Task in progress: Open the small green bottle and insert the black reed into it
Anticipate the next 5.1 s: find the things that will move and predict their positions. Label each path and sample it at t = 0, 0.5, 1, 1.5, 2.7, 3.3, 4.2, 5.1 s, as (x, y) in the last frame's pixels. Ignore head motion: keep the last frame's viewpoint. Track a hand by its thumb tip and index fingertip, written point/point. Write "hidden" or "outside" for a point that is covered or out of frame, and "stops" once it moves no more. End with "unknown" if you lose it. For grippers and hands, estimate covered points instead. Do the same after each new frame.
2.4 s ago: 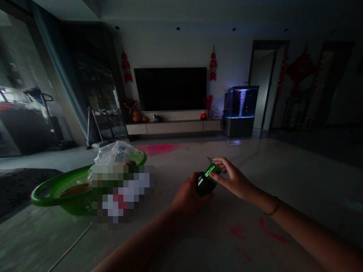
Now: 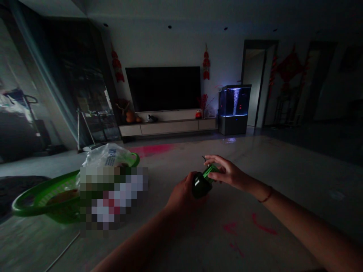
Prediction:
right hand: (209, 177)/(205, 159) (209, 170)/(206, 165) (209, 171)/(207, 164) (212, 174)/(212, 167) (211, 171)/(208, 166) (211, 173)/(207, 166) (210, 174)/(206, 165) (211, 175)/(206, 162)

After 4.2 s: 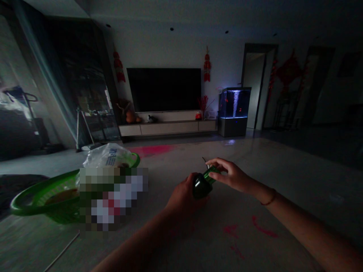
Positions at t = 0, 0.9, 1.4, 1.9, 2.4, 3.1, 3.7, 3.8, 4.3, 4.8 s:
shiny green bottle cap: (211, 175) (210, 174) (210, 173) (210, 173) (209, 174) (210, 173) (211, 169) (212, 168) (216, 170) (219, 178)
right hand: (210, 176)/(206, 167) (212, 176)/(206, 163) (211, 180)/(207, 167) (213, 180)/(207, 164) (213, 175)/(208, 162) (216, 175)/(210, 161) (214, 173)/(210, 162) (215, 172)/(211, 161) (216, 172)/(213, 163) (219, 180)/(216, 171)

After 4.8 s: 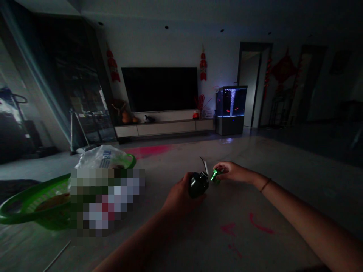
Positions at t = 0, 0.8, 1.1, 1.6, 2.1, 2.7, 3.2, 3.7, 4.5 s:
small green bottle: (197, 185) (198, 185) (198, 184) (198, 184) (198, 184) (198, 183) (194, 179) (193, 174) (193, 175)
shiny green bottle cap: (217, 177) (229, 177) (228, 176) (227, 172) (234, 165) (237, 167) stops
left hand: (204, 197)/(197, 178) (204, 196)/(196, 177) (204, 196)/(197, 177) (204, 196)/(197, 176) (204, 196)/(196, 177) (203, 195)/(196, 176) (202, 186)/(192, 173) (197, 178)/(190, 166) (196, 180)/(192, 170)
right hand: (216, 179)/(213, 171) (231, 181)/(225, 174) (224, 182)/(219, 174) (221, 172)/(219, 166) (229, 166)/(229, 159) (230, 169)/(229, 159) (210, 178)/(208, 172) (194, 196)/(193, 177) (198, 190)/(196, 183)

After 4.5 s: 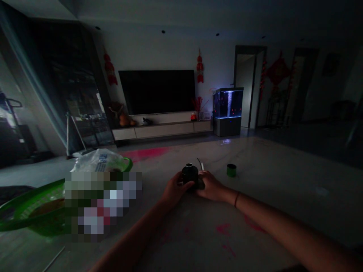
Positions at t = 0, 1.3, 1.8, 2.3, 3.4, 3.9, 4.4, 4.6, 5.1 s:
thin black reed: (201, 167) hidden (203, 170) (197, 163) (211, 163) (212, 154) (205, 151) (200, 147) (194, 152)
left hand: (193, 182)/(189, 172) (191, 184)/(184, 178) (190, 184)/(183, 176) (199, 190)/(198, 188) (195, 188)/(194, 193) (184, 179)/(183, 176) (185, 183)/(183, 171) stops

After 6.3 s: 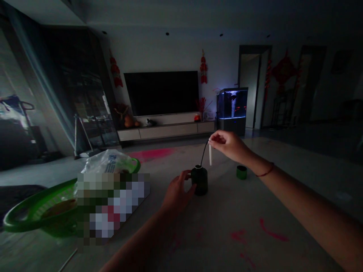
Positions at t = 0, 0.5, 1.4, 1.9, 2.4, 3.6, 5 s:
thin black reed: (204, 151) (204, 151) (204, 151) (204, 151) (204, 151) (207, 151) (198, 156)
short white stick: (210, 153) (197, 158) (197, 157) (197, 165) hidden (198, 165) (204, 165)
left hand: (195, 186)/(192, 172) (195, 186)/(193, 172) (195, 186)/(192, 172) (195, 186)/(192, 172) (195, 186)/(192, 172) (186, 181)/(192, 179) (195, 182)/(197, 176)
right hand: (209, 143)/(210, 143) (195, 151)/(196, 151) (195, 150)/(197, 151) (197, 163)/(197, 167) (197, 162)/(200, 164) (200, 195)/(199, 175) (204, 199)/(201, 166)

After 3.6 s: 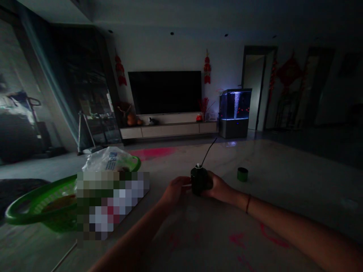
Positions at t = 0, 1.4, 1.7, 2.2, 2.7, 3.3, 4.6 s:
small green bottle: (199, 181) (203, 181) (203, 181) (204, 182) (204, 181) (202, 180) (194, 159)
thin black reed: (208, 152) (199, 157) (196, 156) (194, 155) (193, 155) (194, 155) (188, 141)
short white stick: (198, 165) (204, 166) (205, 166) (205, 167) (205, 167) (204, 165) (196, 149)
left hand: (186, 181)/(191, 179) (194, 182)/(197, 177) (196, 182)/(197, 178) (197, 183)/(197, 178) (195, 184)/(197, 179) (191, 192)/(193, 182) (192, 197)/(192, 185)
right hand: (199, 196)/(199, 175) (202, 200)/(201, 166) (203, 200)/(200, 171) (204, 200)/(200, 174) (204, 199)/(200, 180) (204, 195)/(200, 178) (194, 169)/(194, 161)

